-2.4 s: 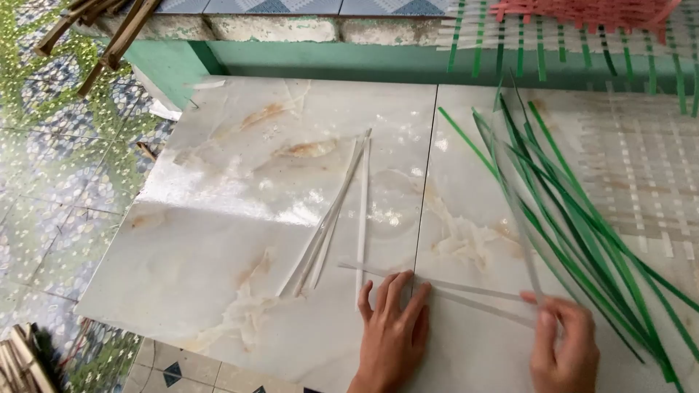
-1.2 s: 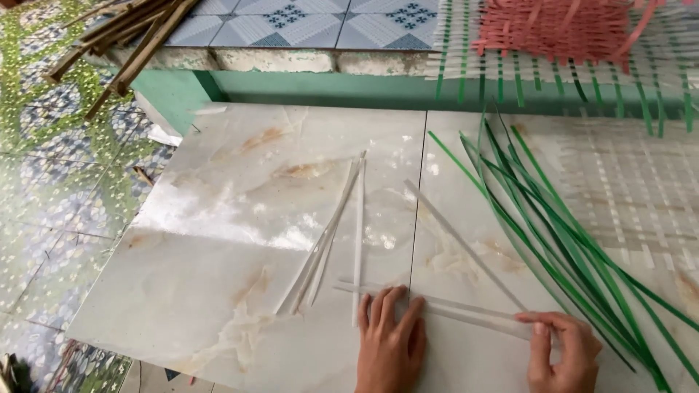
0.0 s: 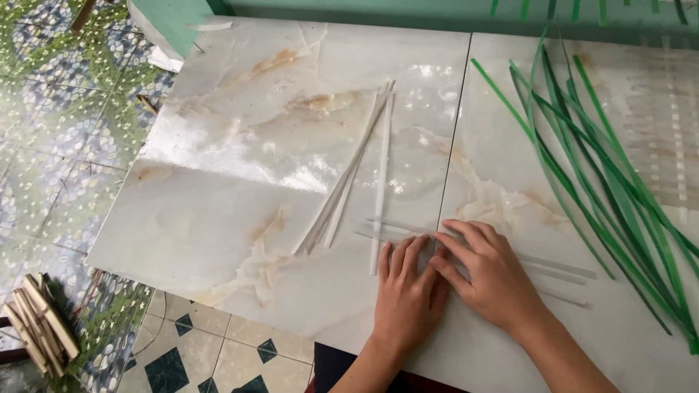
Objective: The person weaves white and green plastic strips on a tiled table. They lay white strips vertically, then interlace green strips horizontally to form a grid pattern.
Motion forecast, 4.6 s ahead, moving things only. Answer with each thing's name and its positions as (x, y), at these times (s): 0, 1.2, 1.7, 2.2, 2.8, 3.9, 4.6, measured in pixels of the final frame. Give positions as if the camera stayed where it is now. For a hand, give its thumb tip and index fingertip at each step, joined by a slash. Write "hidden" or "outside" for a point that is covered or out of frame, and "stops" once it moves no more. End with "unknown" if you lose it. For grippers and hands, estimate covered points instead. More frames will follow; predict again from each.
translucent white plastic strip: (481, 247) (471, 251) (473, 250) (470, 251) (479, 253) (466, 252) (464, 253)
white plastic strip: hidden hidden hidden (347, 175) hidden (480, 103) (479, 102)
left hand: (441, 270)/(442, 250) (359, 250)/(359, 238) (359, 252)/(369, 229) (333, 230)/(329, 218) (357, 240)/(356, 229) (368, 237)/(366, 215) (370, 237)/(365, 214)
right hand: (435, 261)/(434, 233) (435, 254)/(414, 230) (437, 255)/(415, 232) (458, 248)/(443, 231) (460, 257)/(463, 236) (427, 180)/(430, 183) (425, 179)/(427, 181)

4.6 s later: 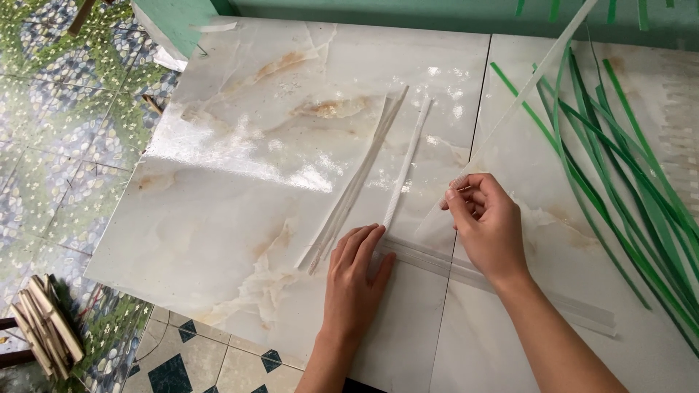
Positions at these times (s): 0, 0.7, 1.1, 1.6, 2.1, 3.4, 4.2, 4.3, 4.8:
translucent white plastic strip: (494, 274) (492, 271) (493, 271) (492, 272) (493, 271) (496, 270) (497, 269) (498, 264) (498, 249)
white plastic strip: (513, 109) (500, 108) (476, 151) (427, 191) (428, 187) (410, 189) stops
left hand: (389, 253)/(383, 229) (386, 249)/(391, 240) (386, 248)/(391, 240) (385, 247)/(390, 239) (387, 247)/(390, 238) (372, 258)/(388, 223) (377, 265)/(382, 220) (380, 267)/(381, 222) (378, 267)/(365, 221)
right hand: (450, 192)/(452, 194) (455, 213)/(458, 212) (450, 213)/(459, 200) (432, 232)/(450, 244) (407, 273)/(419, 217) (383, 273)/(399, 222) stops

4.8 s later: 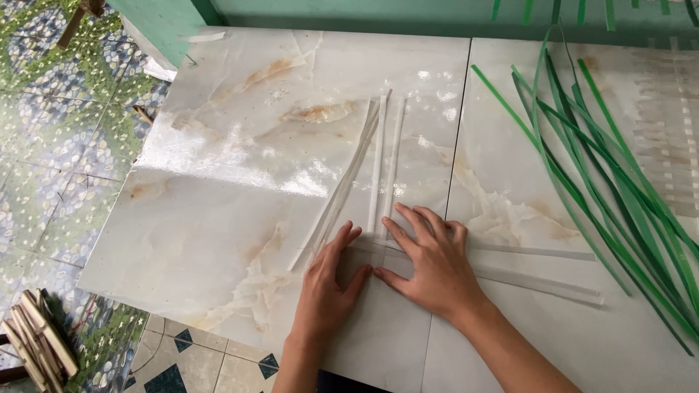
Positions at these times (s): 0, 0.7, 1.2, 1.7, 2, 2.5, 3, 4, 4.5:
translucent white plastic strip: (478, 246) (481, 260) (477, 261) (477, 261) (477, 261) (477, 261) (473, 263) stops
white plastic strip: hidden hidden (342, 189) (337, 186) (339, 186) (409, 272) (536, 131) (553, 215) (554, 220)
left hand: (365, 268)/(351, 223) (366, 264)/(353, 220) (340, 254)/(320, 223) (318, 248)/(303, 227) (316, 246)/(300, 228) (386, 286)/(377, 261) (391, 268)/(386, 250) (347, 255)/(352, 254) (390, 257)/(385, 254)
right hand: (374, 270)/(383, 222) (378, 269)/(384, 217) (426, 272)/(432, 226) (422, 272)/(437, 224) (443, 283)/(464, 241) (426, 271)/(413, 259) (457, 198)/(452, 203) (537, 220)/(536, 223) (529, 230)/(530, 233)

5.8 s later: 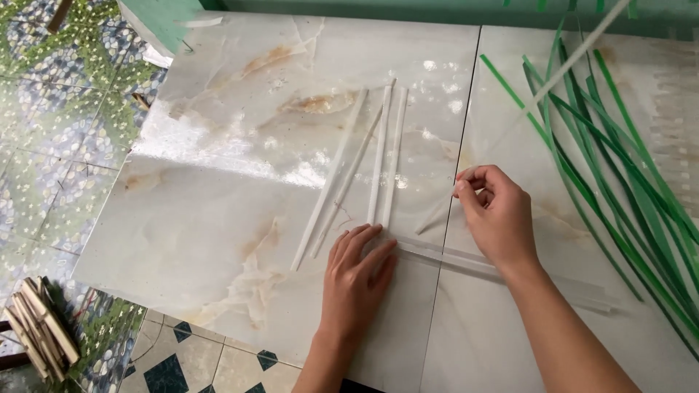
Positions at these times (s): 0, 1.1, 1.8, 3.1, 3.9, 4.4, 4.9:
translucent white plastic strip: (479, 267) (482, 272) (482, 273) (492, 274) (487, 272) (488, 274) (486, 284)
translucent white plastic strip: (479, 274) (481, 281) (486, 283) (492, 280) (487, 280) (488, 281) (486, 291)
white plastic strip: (524, 111) (470, 117) (430, 182) (407, 188) stops
left hand: (391, 254)/(393, 244) (391, 251)/(395, 241) (392, 252)/(395, 243) (381, 261)/(386, 226) (369, 268)/(347, 233) (367, 267)/(352, 233) (322, 258)/(314, 244)
right hand: (461, 184)/(461, 191) (444, 192)/(438, 194) (420, 221)/(426, 224) (387, 271)/(398, 217) (385, 267)/(399, 216) (386, 267)/(398, 217) (408, 269)/(425, 214)

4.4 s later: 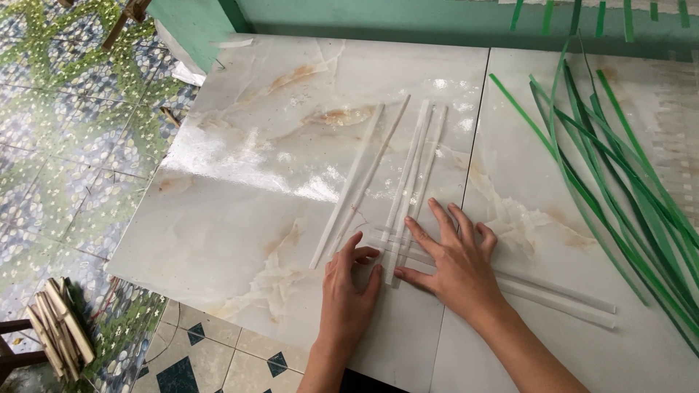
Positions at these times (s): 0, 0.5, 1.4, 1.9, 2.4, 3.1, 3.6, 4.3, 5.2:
translucent white plastic strip: (493, 285) (489, 290) (489, 290) (489, 289) (486, 293) (482, 295) (484, 297) (487, 292) (488, 294)
white plastic strip: (346, 186) (347, 186) (485, 232) (595, 268) (535, 130) (516, 130) (538, 212) (451, 195) (429, 195)
left hand: (378, 269)/(364, 237) (336, 258)/(330, 245) (436, 317)/(439, 326) (401, 261)/(402, 242) (395, 262)/(395, 244) (395, 259)/(398, 249) (401, 254)/(399, 250) (403, 252)/(401, 251) (393, 256)/(401, 245)
right hand: (395, 270)/(408, 223) (417, 269)/(433, 219) (479, 341)/(469, 311) (538, 293)/(549, 281) (454, 217)/(461, 218) (446, 231)/(448, 226) (446, 239)/(450, 240) (441, 229)/(452, 209) (406, 281)/(422, 229)

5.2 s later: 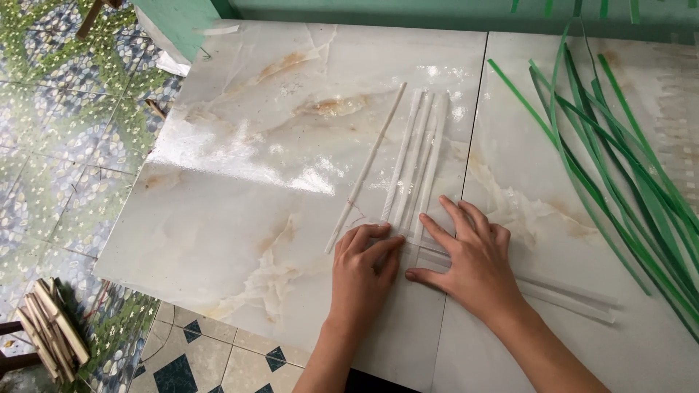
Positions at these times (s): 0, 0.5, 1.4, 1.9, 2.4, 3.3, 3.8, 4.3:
translucent white plastic strip: (493, 279) (493, 278) (489, 278) (487, 277) (488, 276) (488, 268) stops
translucent white plastic strip: (491, 286) (491, 285) (488, 285) (487, 284) (487, 283) (487, 275) stops
left hand: (393, 250)/(401, 238) (396, 249)/(402, 238) (398, 250)/(402, 240) (397, 249)/(401, 241) (396, 250)/(401, 240) (379, 254)/(365, 232) (375, 252)/(366, 233) (389, 254)/(391, 234)
right hand: (407, 274)/(422, 221) (402, 275)/(422, 223) (406, 272)/(425, 226) (398, 272)/(421, 229) (401, 277)/(429, 204) (461, 271)/(464, 251) (462, 266)/(465, 247) (462, 264)/(460, 253)

